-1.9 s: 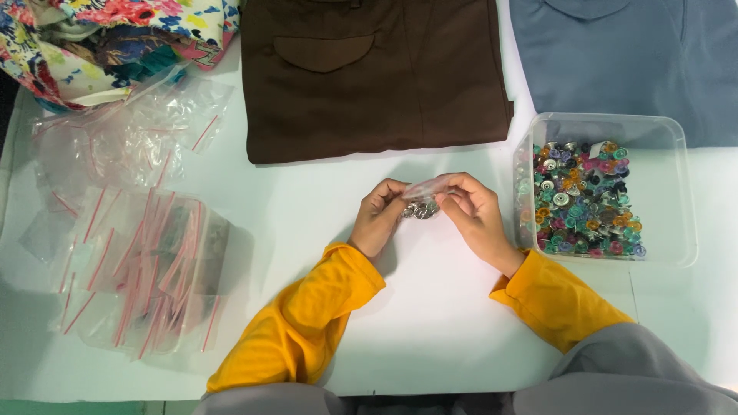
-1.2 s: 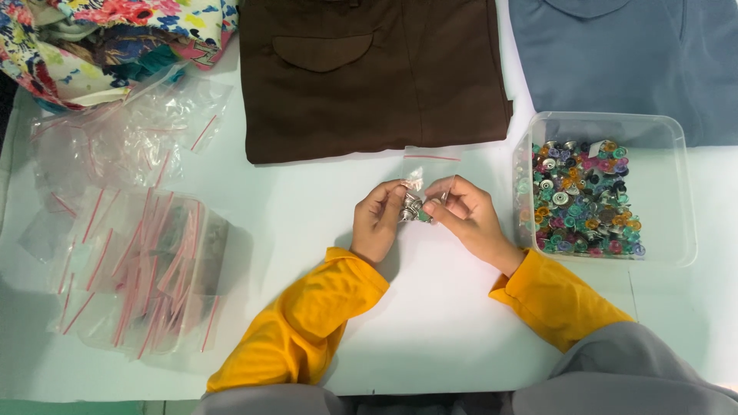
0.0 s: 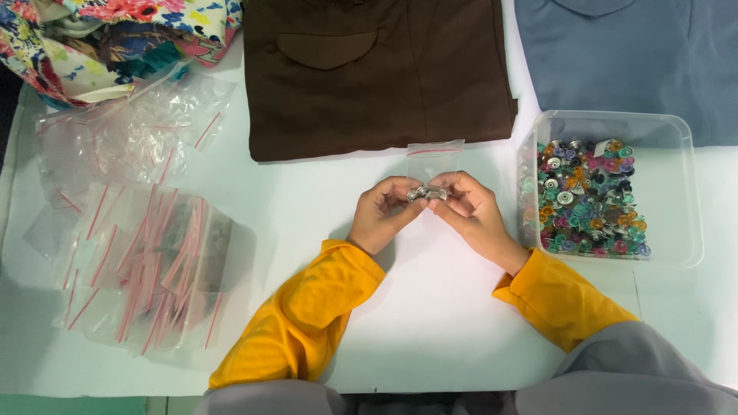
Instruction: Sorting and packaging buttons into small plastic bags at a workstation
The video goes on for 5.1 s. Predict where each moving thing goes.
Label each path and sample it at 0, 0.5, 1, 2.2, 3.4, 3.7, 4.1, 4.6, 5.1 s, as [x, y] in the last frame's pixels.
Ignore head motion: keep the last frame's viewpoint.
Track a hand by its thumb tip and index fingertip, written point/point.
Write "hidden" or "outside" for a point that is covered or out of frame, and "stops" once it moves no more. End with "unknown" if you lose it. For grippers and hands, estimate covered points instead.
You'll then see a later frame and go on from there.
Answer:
small zip bag of silver buttons: [431, 179] [423, 172] [429, 180] [419, 210] [425, 209] [426, 210] [427, 213] [428, 217] [418, 222]
left hand: [427, 204]/[422, 186] [420, 202]/[416, 183] [415, 194]/[421, 181] [406, 186]/[411, 186] [411, 188]/[407, 187] [410, 188]/[406, 190] [413, 192]/[411, 187] [422, 197]/[416, 192] [417, 201]/[416, 192]
right hand: [430, 202]/[431, 184] [429, 204]/[432, 183] [436, 196]/[432, 182] [440, 191]/[438, 182] [450, 182]/[449, 185] [451, 183]/[449, 187] [441, 190]/[441, 186] [433, 198]/[436, 191] [424, 203]/[426, 198]

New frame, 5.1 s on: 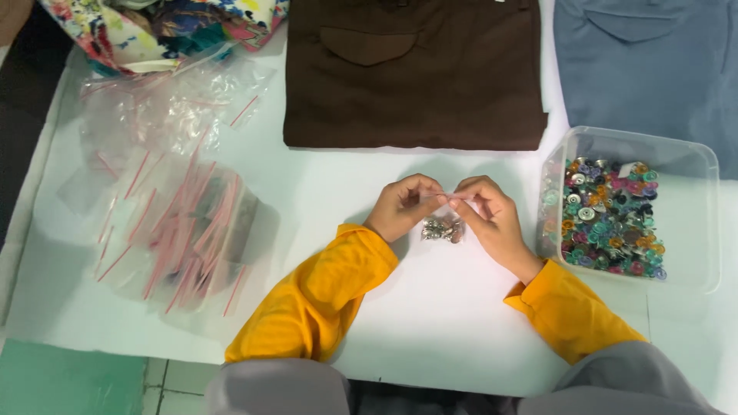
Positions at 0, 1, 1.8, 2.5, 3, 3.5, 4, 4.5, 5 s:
small zip bag of silver buttons: [443, 220] [346, 250] [267, 181] [294, 182] [287, 197] [302, 201] hidden hidden hidden
clear tub of filled zip bags: [187, 239] [187, 239] [192, 238] [284, 236] [274, 237] [277, 234] [274, 237] [273, 240] [252, 229]
left hand: [444, 201]/[444, 192] [332, 242]/[329, 235] [242, 253]/[245, 251] [257, 239]/[256, 220] [233, 240]/[243, 211] [219, 224]/[227, 220] [222, 236]/[231, 207] [116, 265]/[165, 219] [177, 295]/[175, 260]
right hand: [452, 202]/[455, 198] [368, 257]/[367, 247] [272, 209]/[268, 197] [297, 198]/[297, 185] [315, 216]/[281, 191] [322, 199]/[293, 188] [280, 262]/[262, 200] [366, 196]/[344, 199] [339, 209]/[290, 204]

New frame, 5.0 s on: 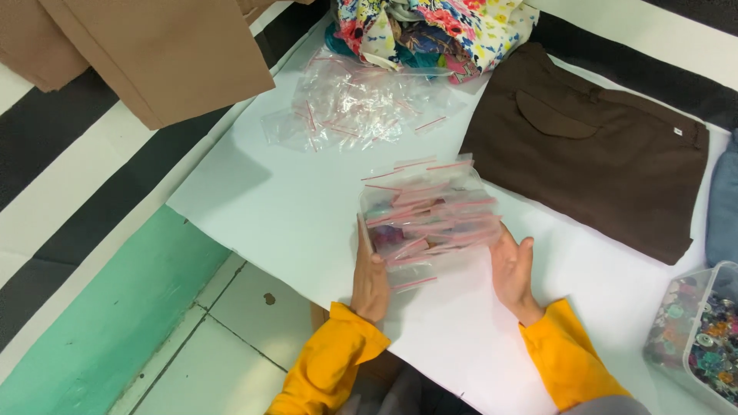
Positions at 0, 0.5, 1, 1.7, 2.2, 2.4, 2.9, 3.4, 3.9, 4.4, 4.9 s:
clear tub of filled zip bags: [429, 219] [391, 188] [387, 181] stops
left hand: [373, 241]/[368, 214] [365, 238]/[332, 204] [374, 237]/[338, 210] [456, 284]/[450, 247] [572, 316]/[584, 280] [697, 346]/[735, 328] [681, 358]/[702, 319] [688, 340]/[718, 324] outside outside outside
right hand: [535, 237]/[475, 214] [479, 159]/[429, 142] [459, 155]/[425, 133] [459, 255]/[459, 229] [594, 343]/[601, 315] [720, 403]/[711, 370] [706, 390]/outside outside outside outside outside

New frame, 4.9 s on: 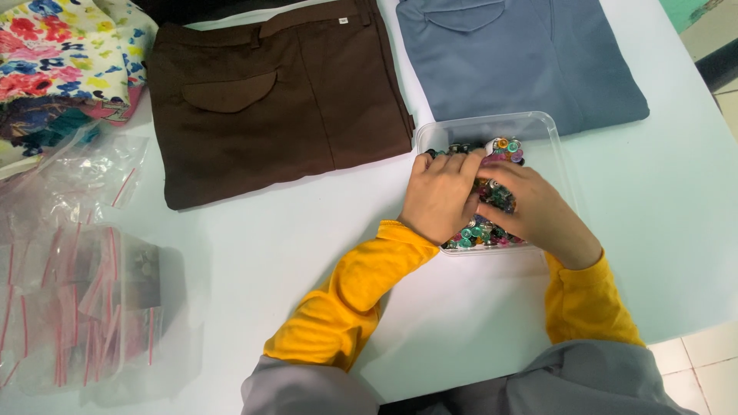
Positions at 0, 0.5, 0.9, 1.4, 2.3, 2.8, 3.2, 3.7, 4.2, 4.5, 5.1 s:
round brown button: hidden hidden hidden [481, 175] [329, 222] [331, 223] [330, 222] [330, 220] stops
round brown button: hidden hidden hidden [505, 170] [362, 254] [352, 218] [354, 212] stops
left hand: [473, 198]/[478, 160] [460, 190]/[463, 192] [474, 189]/[476, 178] [480, 188]/[482, 157] [327, 233]/[322, 220] [322, 235]/[321, 226] [323, 236]/[320, 228] [322, 233]/[320, 220] [324, 233]/[318, 215] [333, 239]/[325, 216] [477, 199]/[487, 181]
right hand: [473, 203]/[468, 177] [489, 203]/[481, 191] [497, 182]/[491, 166] [505, 174]/[498, 159] [351, 264]/[343, 254] [342, 229]/[336, 227] [347, 224]/[344, 221] [346, 225]/[346, 217] [344, 228]/[345, 216] [335, 251]/[336, 240] [484, 168]/[471, 161]

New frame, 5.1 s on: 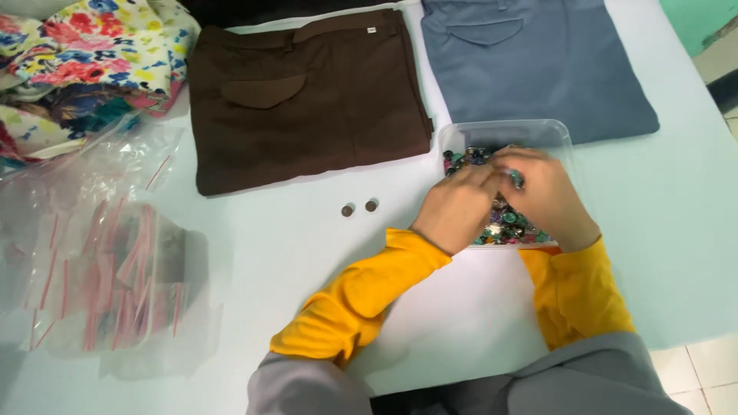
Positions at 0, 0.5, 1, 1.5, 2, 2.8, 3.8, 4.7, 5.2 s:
round brown button: hidden hidden hidden hidden hidden [487, 184] [330, 235] [319, 216] [321, 213]
round brown button: hidden hidden hidden hidden hidden [460, 181] [292, 228] [290, 219] hidden
left hand: [489, 200]/[499, 183] [471, 177]/[471, 184] [497, 168]/[498, 162] [496, 161]/[502, 157] [508, 165]/[507, 158] [455, 184]/[463, 177] [297, 236]/[293, 216] [294, 228]/[291, 215] [302, 228]/[295, 207]
right hand: [497, 169]/[485, 163] [498, 200]/[502, 195] [510, 171]/[507, 156] [518, 165]/[511, 158] [530, 166]/[532, 143] [507, 183]/[500, 179] [313, 241]/[309, 233] [307, 224]/[300, 212] [337, 220]/[337, 198]

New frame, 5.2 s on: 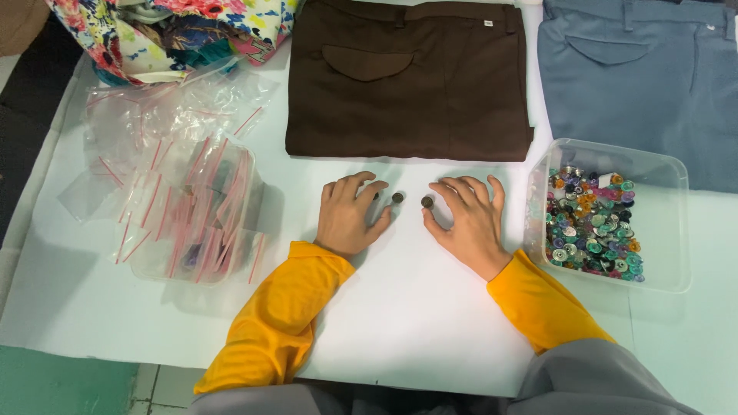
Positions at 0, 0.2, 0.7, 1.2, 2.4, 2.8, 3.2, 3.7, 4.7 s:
round brown button: [451, 201] [451, 201] [451, 201] [457, 197] [466, 197] stops
left hand: [386, 207]/[385, 185] [400, 206]/[394, 188] [397, 206]/[395, 185] [377, 203]/[378, 191] [556, 218]/[558, 208] [563, 207]/[561, 218] [589, 194]/[590, 189] [600, 214]/[616, 186] [575, 217]/[593, 201]
right hand: [425, 207]/[432, 186] [425, 205]/[431, 193] [442, 209]/[446, 189] [453, 206]/[456, 189] [561, 263]/[580, 204] [578, 234]/[580, 206] [625, 211]/[620, 188] [654, 209]/[632, 182] [619, 220]/[612, 192]

